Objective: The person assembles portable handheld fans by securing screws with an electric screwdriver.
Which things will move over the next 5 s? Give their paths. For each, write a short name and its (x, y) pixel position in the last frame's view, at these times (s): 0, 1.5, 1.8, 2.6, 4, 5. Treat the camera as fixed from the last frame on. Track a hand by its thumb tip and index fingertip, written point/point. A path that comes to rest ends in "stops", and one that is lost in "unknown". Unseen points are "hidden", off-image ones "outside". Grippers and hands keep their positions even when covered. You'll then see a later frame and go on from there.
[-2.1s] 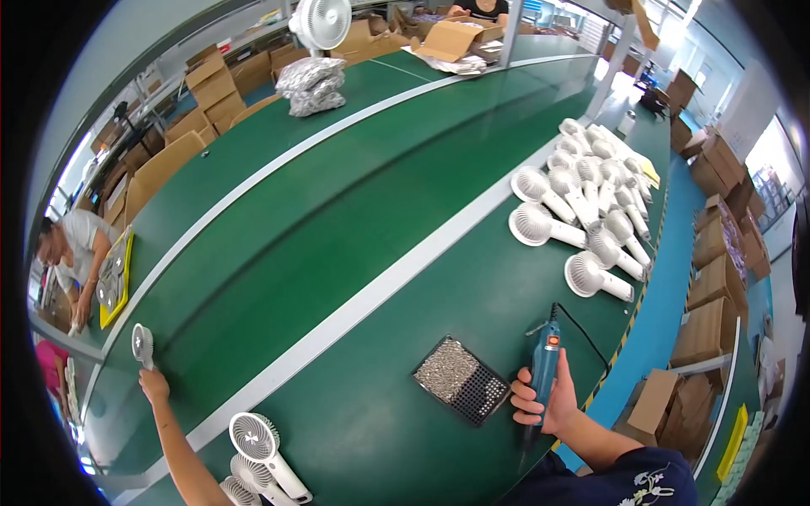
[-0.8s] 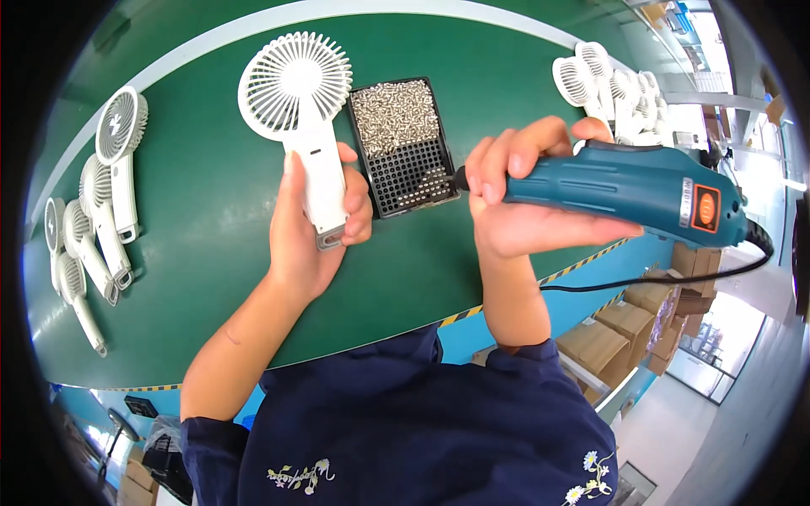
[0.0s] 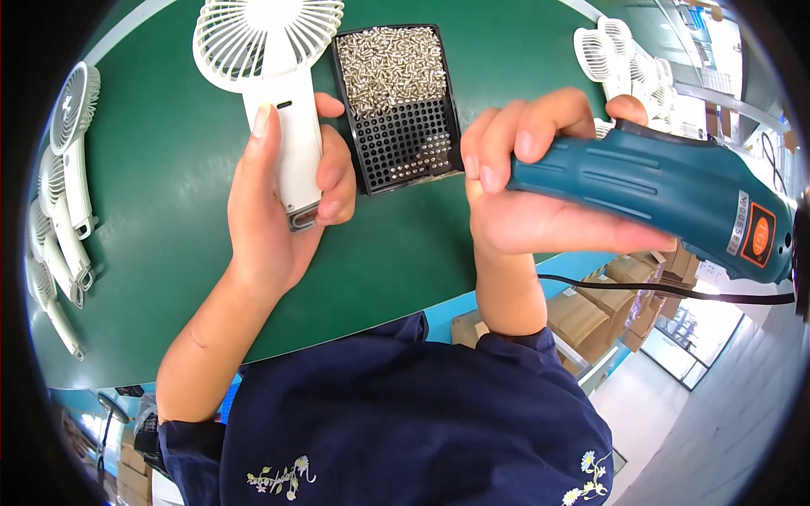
teal electric screwdriver: (639, 192) (640, 325) (630, 272) (618, 298) (630, 208) (631, 170)
right hand: (667, 259)/(647, 95) (681, 383)/(744, 198) (669, 357)/(693, 112) (660, 366)/(709, 170) (657, 275)/(630, 121) (657, 239)/(612, 90)

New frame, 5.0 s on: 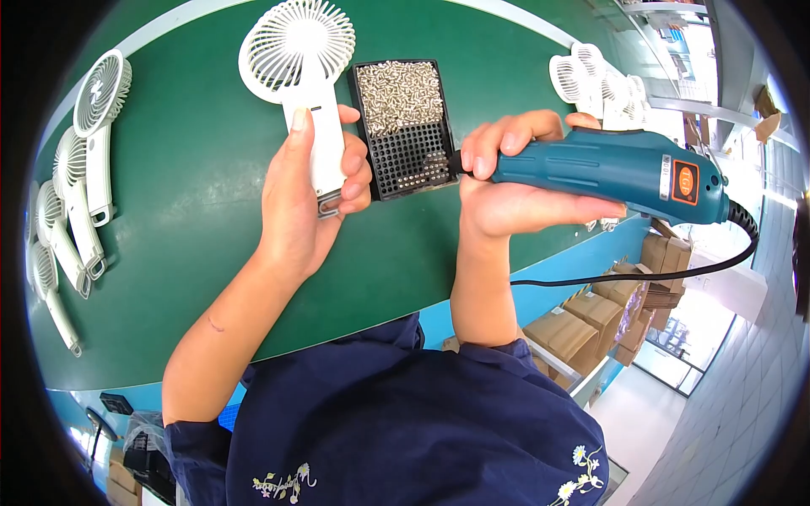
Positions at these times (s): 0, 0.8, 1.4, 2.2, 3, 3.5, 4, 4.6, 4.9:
teal electric screwdriver: (595, 171) (582, 308) (567, 277) (469, 223) (388, 278) (365, 275) (426, 265) (660, 222) (647, 180)
white handheld fan: (308, 95) (312, 96) (313, 95) (300, 131) (177, 241) (193, 254) (320, 194) (671, 188) (645, 153)
left hand: (297, 109)/(354, 119) (292, 105)/(355, 112) (294, 107)/(362, 114) (302, 194)/(378, 162) (186, 228)/(232, 233) (194, 233)/(238, 249) (365, 246)/(377, 201) (366, 307)/(415, 263) (341, 310)/(391, 262)
right hand: (623, 225)/(575, 109) (614, 363)/(644, 196) (562, 320)/(571, 151) (385, 264)/(395, 231) (316, 322)/(312, 312) (308, 323)/(306, 315) (386, 288)/(376, 269) (658, 204)/(654, 205) (643, 164)/(641, 168)

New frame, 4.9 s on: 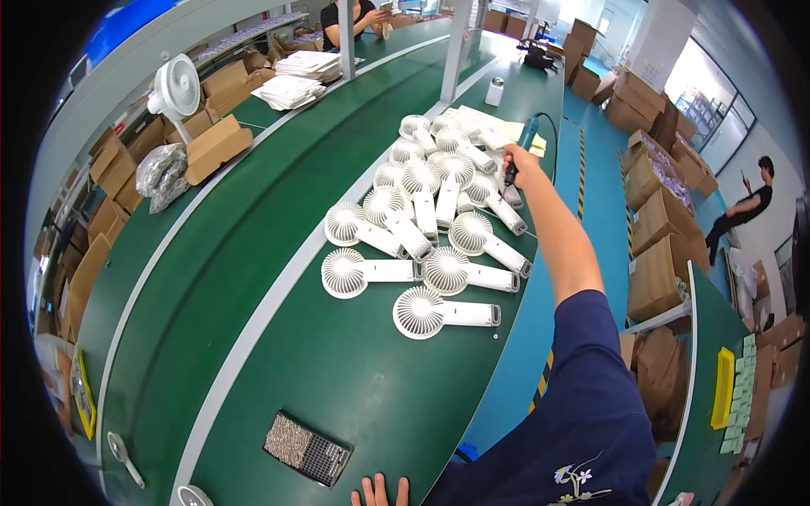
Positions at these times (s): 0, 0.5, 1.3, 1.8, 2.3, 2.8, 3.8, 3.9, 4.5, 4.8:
teal electric screwdriver: (521, 148) (571, 175) (410, 495) (392, 475) (380, 479) (367, 475) (330, 413) (326, 413) (332, 441) (335, 422)
white handheld fan: (491, 138) (536, 154) hidden hidden hidden hidden hidden hidden hidden hidden
white handheld fan: (123, 457) (123, 457) (123, 457) (123, 457) (123, 457) (132, 419) (268, 461) (269, 462) (270, 472) (276, 465)
right hand: (503, 146)/(507, 150) (557, 170)/(549, 176) (438, 490)/(387, 490) (400, 468)/(374, 472) (387, 494)/(368, 481) (368, 490)/(350, 480) (376, 415)/(284, 393) (369, 416)/(283, 395) (375, 445)/(286, 422) (374, 411)/(286, 404)

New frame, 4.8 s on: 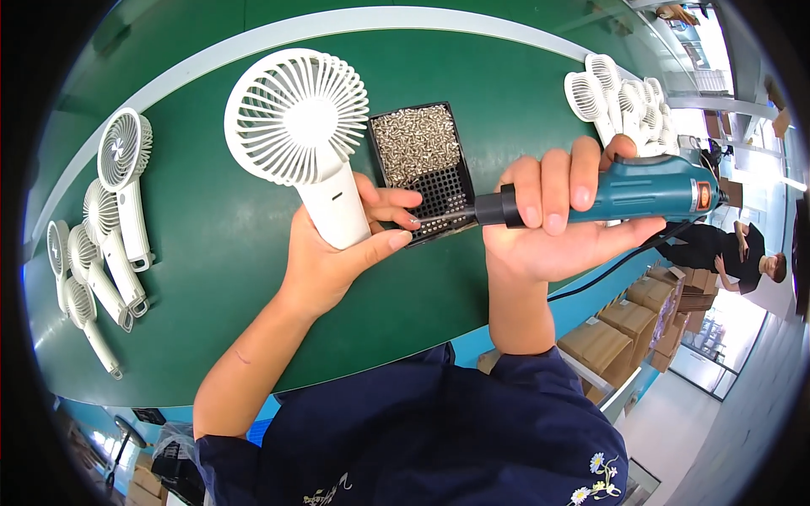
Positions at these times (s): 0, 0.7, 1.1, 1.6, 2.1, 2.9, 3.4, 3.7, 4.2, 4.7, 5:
teal electric screwdriver: (607, 196) (590, 191) (588, 339) (561, 340) (560, 334) (601, 289) (598, 200) (595, 190) (613, 207) (575, 170) (595, 181)
white handheld fan: (316, 158) (305, 166) (298, 157) (309, 164) (311, 164) (310, 159) (301, 162) (300, 161) (310, 160) (303, 168) (326, 159)
left hand: (399, 236)/(379, 194) (380, 222)/(364, 201) (302, 165)/(354, 177) (312, 172)/(365, 186) (316, 171)/(368, 183) (309, 170)/(364, 183) (326, 177)/(356, 186) (369, 201)/(359, 184) (399, 223)/(375, 186) (377, 220)/(355, 190) (405, 228)/(385, 189)
right hand: (663, 231)/(639, 140) (621, 227)/(585, 143) (628, 389)/(608, 310) (618, 395)/(598, 300) (615, 390)/(580, 293) (652, 349)/(649, 228) (629, 263)/(582, 133) (628, 243)/(577, 124) (651, 252)/(621, 160) (616, 202)/(554, 128) (645, 209)/(605, 139)

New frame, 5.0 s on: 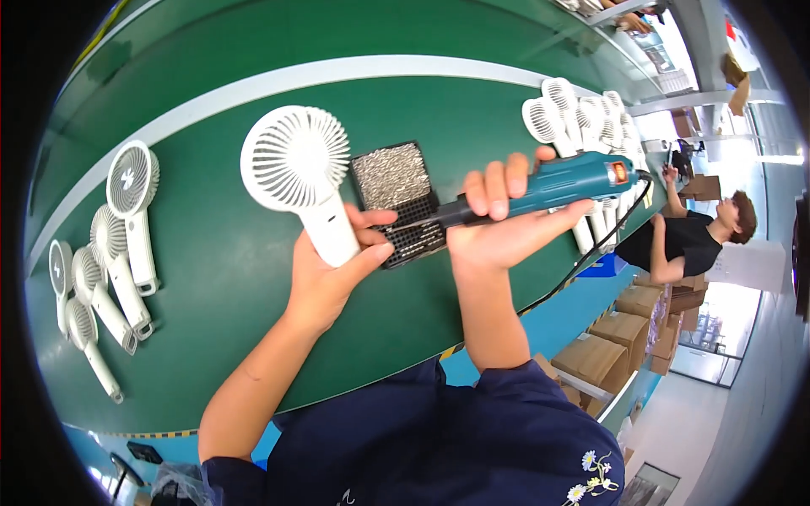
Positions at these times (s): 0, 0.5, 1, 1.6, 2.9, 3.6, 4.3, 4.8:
teal electric screwdriver: (544, 187) (538, 185) (520, 179) (518, 180) (532, 181) (549, 286) (532, 303) (548, 315)
white handheld fan: (313, 192) (307, 196) (287, 199) (290, 198) (309, 197) (290, 194) (296, 191) (296, 190)
left hand: (383, 250)/(364, 217) (379, 248)/(361, 221) (360, 242)/(337, 227) (358, 241)/(338, 222) (370, 231)/(359, 212) (296, 206)/(333, 216) stops
right hand: (594, 203)/(547, 150) (588, 197)/(538, 145) (552, 196)/(499, 149) (550, 200)/(497, 153) (578, 200)/(525, 150) (584, 333)/(538, 235) (543, 359)/(487, 256) (565, 377)/(510, 262)

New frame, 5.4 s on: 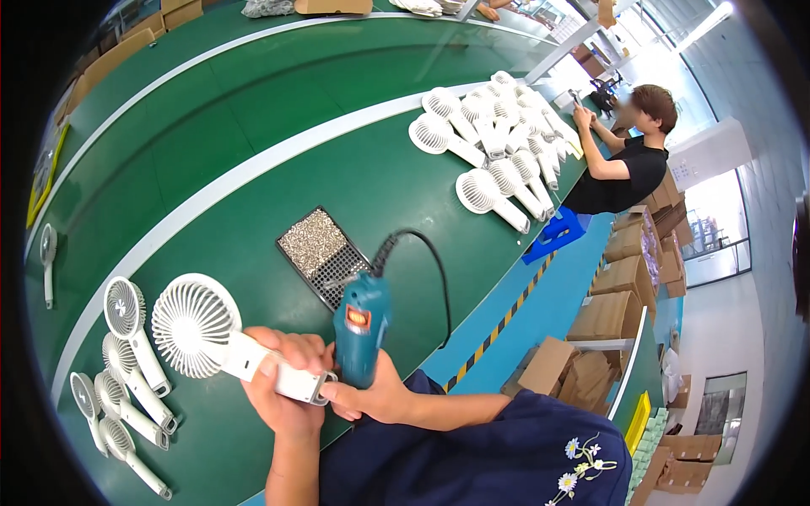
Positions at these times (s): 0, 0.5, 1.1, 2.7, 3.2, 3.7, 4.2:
teal electric screwdriver: (361, 335) (356, 362) (462, 291) (569, 239) (425, 221) (420, 207) (420, 215)
white handheld fan: (230, 347) (218, 362) (363, 254) hidden hidden hidden hidden
white handheld fan: (48, 259) (48, 259) (48, 259) (57, 190) (226, 283) (235, 291) (252, 289)
left hand: (263, 358)/(270, 342) (227, 354)/(253, 364) (364, 356)/(353, 324) (56, 209)/(65, 209) (226, 298)/(254, 275) (267, 301)/(277, 291) (325, 321)/(296, 301)
right hand: (323, 389)/(321, 367) (323, 406)/(325, 402) (422, 311)/(423, 310) (606, 284)/(578, 194) (478, 248)/(380, 191) (486, 212)/(390, 170) (486, 198)/(403, 173)

